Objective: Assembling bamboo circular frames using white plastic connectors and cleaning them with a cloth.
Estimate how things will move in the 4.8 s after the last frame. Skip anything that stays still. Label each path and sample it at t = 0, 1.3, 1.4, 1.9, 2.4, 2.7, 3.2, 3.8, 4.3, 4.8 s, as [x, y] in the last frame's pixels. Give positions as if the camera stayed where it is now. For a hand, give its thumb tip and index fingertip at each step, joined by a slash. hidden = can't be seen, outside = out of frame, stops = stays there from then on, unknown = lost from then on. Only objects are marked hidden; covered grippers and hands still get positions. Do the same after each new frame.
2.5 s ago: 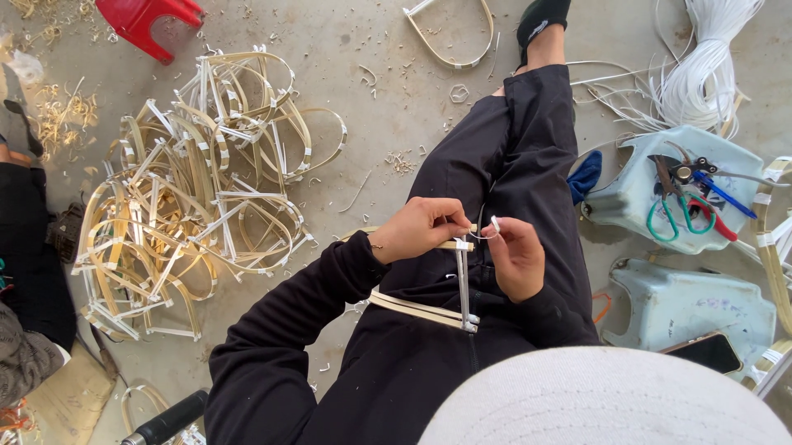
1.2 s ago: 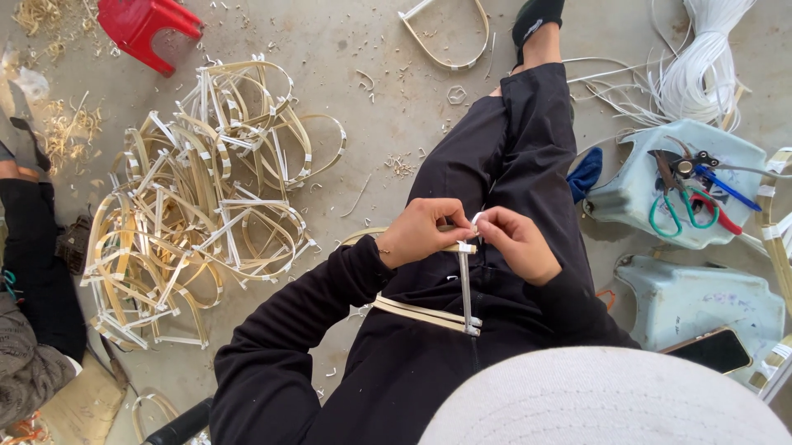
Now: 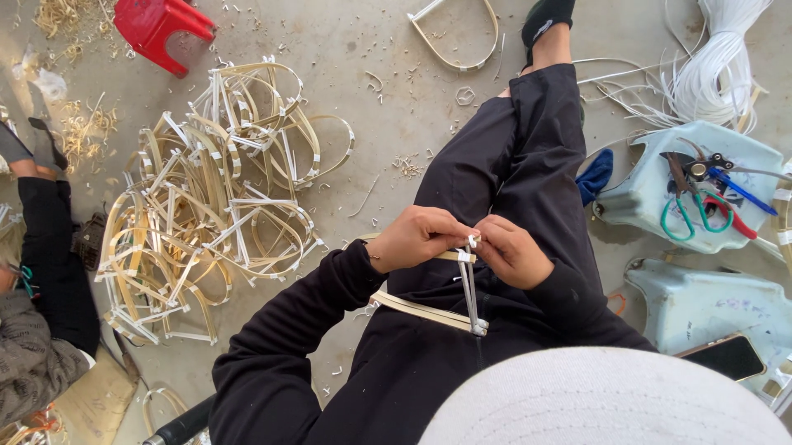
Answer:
U-shaped bamboo frame with white crossbar: [427, 294] [436, 263] [437, 263] [432, 254] [378, 275] [388, 270] [447, 256] [444, 240] [525, 186] [476, 181]
green-handled scissors: [692, 205] [692, 205] [697, 205] [561, 263] [527, 236] [524, 241] [665, 224] [707, 215] stops
dark blue cloth: [595, 177] [595, 177] [595, 177] [595, 177] [595, 177] [595, 177] [595, 177] [595, 177] [543, 205] [457, 251]
left hand: [464, 244]/[475, 233] [446, 197]/[452, 194] [438, 212]/[451, 199] [426, 167]/[430, 157] [456, 227]/[470, 226] [470, 234]/[484, 237] [446, 202]/[448, 174] [383, 263]/[378, 242] [455, 234]/[465, 209] [454, 251]/[461, 242]
right hand: [474, 245]/[472, 242] [673, 209]/[692, 189] [684, 224]/[701, 200] [532, 250]/[529, 230] [506, 240]/[516, 216] [506, 240]/[517, 218] [646, 225]/[678, 207] [588, 212]/[598, 196] [587, 213]/[589, 214] [473, 246]/[466, 226]

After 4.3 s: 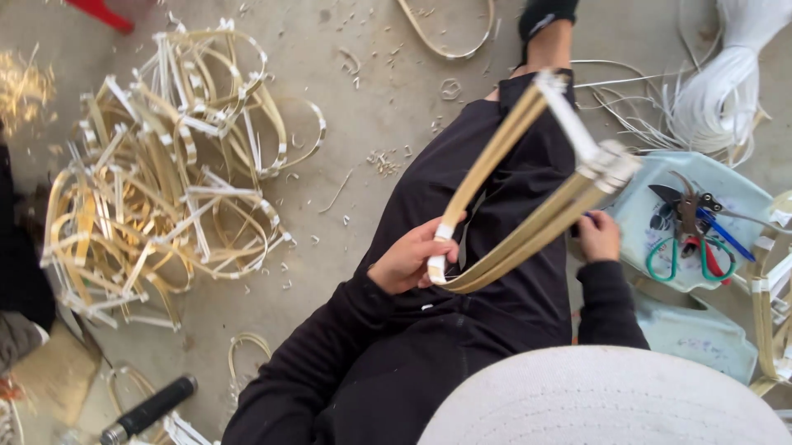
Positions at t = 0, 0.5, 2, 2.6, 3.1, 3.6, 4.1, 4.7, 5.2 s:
U-shaped bamboo frame with white crossbar: [526, 198] [475, 187] [471, 249] [434, 245] [443, 261] [454, 278] [434, 263] [439, 265] [446, 211]
dark blue cloth: [535, 210] [452, 261] [553, 231] [469, 263] [462, 266] [449, 244] [485, 262] [449, 219] [468, 215]
left hand: [448, 243]/[460, 213] [444, 258]/[453, 249] [445, 262]/[460, 258] [440, 263]/[440, 268] [446, 258]/[454, 254] [444, 265]/[451, 258] [443, 256]/[453, 251] [442, 248]/[452, 242] [444, 242]/[440, 246]
right hand: [577, 217]/[578, 217] [466, 259]/[461, 238] [542, 231]/[549, 219] [460, 256]/[459, 239] [453, 250]/[453, 239] [446, 239]/[450, 230] [471, 266]/[474, 253] [455, 216]/[462, 205] [465, 203]/[472, 200]

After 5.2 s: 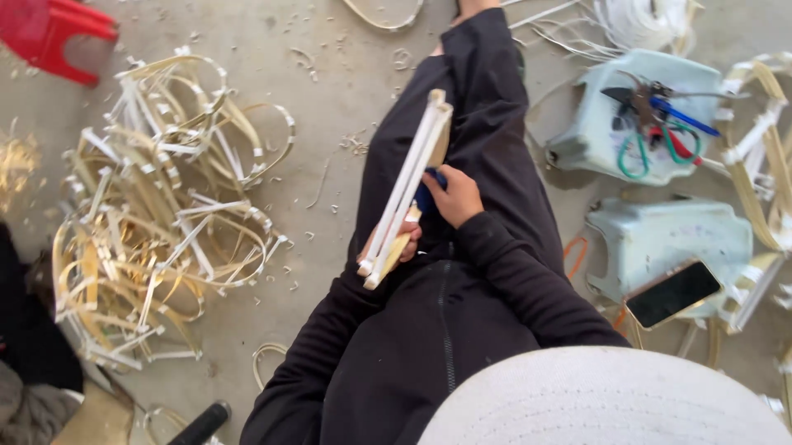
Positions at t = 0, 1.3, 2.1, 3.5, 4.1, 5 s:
U-shaped bamboo frame with white crossbar: [406, 192] [460, 170] [450, 170] [431, 163] [456, 221] [278, 188]
dark blue cloth: [428, 189] [457, 147] [467, 169] [639, 112] [639, 122] [639, 122]
left hand: [412, 221]/[410, 226] [416, 229]/[427, 214] [412, 220]/[418, 221] [414, 218]/[422, 214] [393, 206]/[365, 171] [243, 212]/[255, 207]
right hand: [420, 178]/[427, 174] [451, 128]/[458, 128] [456, 141]/[462, 129] [636, 124]/[690, 107] [526, 232]/[508, 202] [503, 260]/[511, 214]

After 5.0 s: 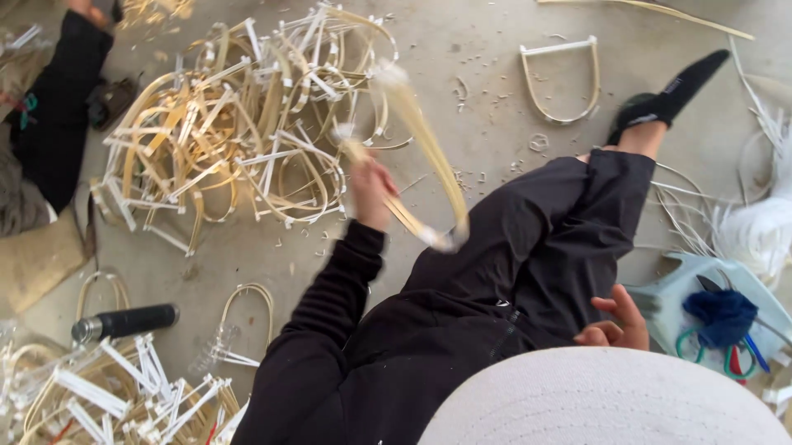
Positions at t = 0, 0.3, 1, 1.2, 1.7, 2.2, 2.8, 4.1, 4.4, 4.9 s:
U-shaped bamboo frame with white crossbar: outside outside outside outside [685, 280] [673, 270] [652, 264] [596, 244] [574, 226] [594, 250]
dark blue cloth: [719, 316] [719, 316] [719, 316] [719, 316] [719, 316] [719, 316] [719, 316] [508, 264] [547, 240] [534, 250]
left hand: [370, 160]/[379, 163] [385, 201]/[367, 191] [517, 227]/[518, 188] [519, 225]/[523, 186] [597, 243]/[608, 227] [575, 242]/[584, 238] [554, 265]/[561, 263] [509, 265]/[510, 271] [512, 271]/[529, 258] [511, 272]/[515, 268]
right hand: [591, 326]/[619, 293] [552, 296]/[569, 266] [758, 407]/[783, 416] outside [676, 386]/[673, 369] [686, 341]/[683, 327] [626, 325]/[625, 316] [515, 257]/[542, 258] [549, 233]/[578, 228] [544, 237]/[576, 220]

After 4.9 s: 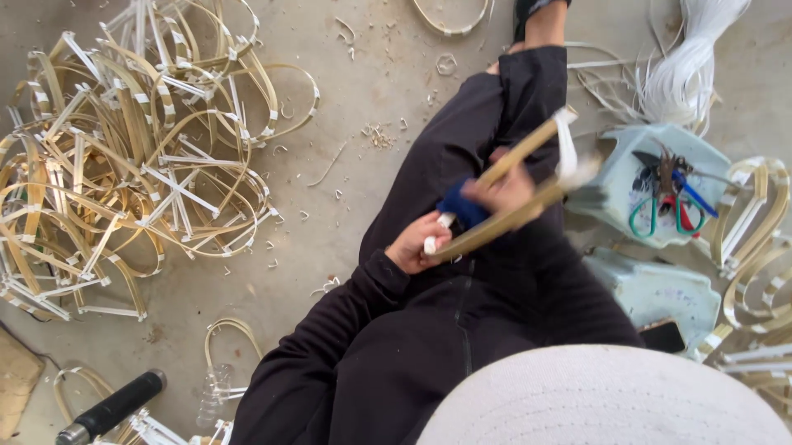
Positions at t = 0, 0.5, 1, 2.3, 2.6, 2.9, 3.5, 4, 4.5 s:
U-shaped bamboo frame with white crossbar: [514, 192] [497, 185] [491, 184] [475, 247] [421, 242] [432, 248] [439, 249] [435, 242] [477, 184]
dark blue cloth: [463, 204] [508, 153] [446, 199] [450, 222] [485, 223] [475, 201] [450, 199] [474, 202] [498, 204]
left hand: [447, 234]/[451, 227] [443, 233]/[459, 221] [442, 234]/[447, 227] [446, 188]/[452, 173] [444, 201]/[456, 190] [436, 206]/[446, 208] [429, 205]/[440, 210] [431, 205]/[441, 210] [378, 169]/[383, 141]
right hand: [468, 187]/[496, 158] [515, 144]/[531, 144] [443, 207]/[462, 180] [435, 219]/[446, 206] [470, 234]/[474, 217] [475, 215]/[475, 190] [455, 224]/[456, 200] [472, 214]/[463, 200] [486, 223]/[491, 206]

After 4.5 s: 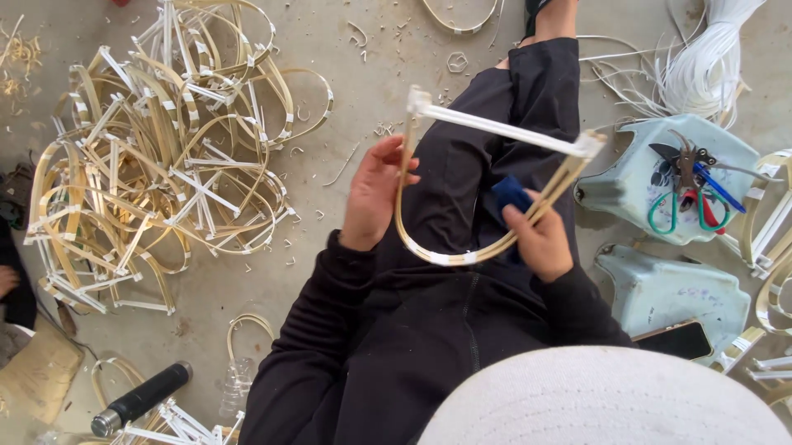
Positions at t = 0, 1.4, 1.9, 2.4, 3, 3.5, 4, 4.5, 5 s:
U-shaped bamboo frame with white crossbar: [489, 179] [497, 166] [492, 173] [481, 193] [475, 185] [475, 189] [481, 190] [473, 175] [478, 214]
dark blue cloth: [511, 200] [541, 141] [536, 166] [518, 172] [492, 190] [534, 149] [530, 161] [493, 193] [466, 205]
left hand: [388, 164]/[393, 137] [447, 225]/[451, 231] [448, 228]/[463, 218] [461, 232]/[467, 228] [460, 230]/[463, 227] [460, 229]/[461, 237] [461, 226]/[465, 231] [449, 212]/[464, 222] [460, 230]/[473, 221]
right hand: [498, 219]/[504, 202] [532, 174]/[521, 159] [524, 153]/[523, 146] [494, 173]/[506, 158] [485, 168]/[515, 164] [524, 131]/[544, 123] [539, 131]/[531, 129] [484, 184]/[483, 173] [468, 198]/[468, 190]

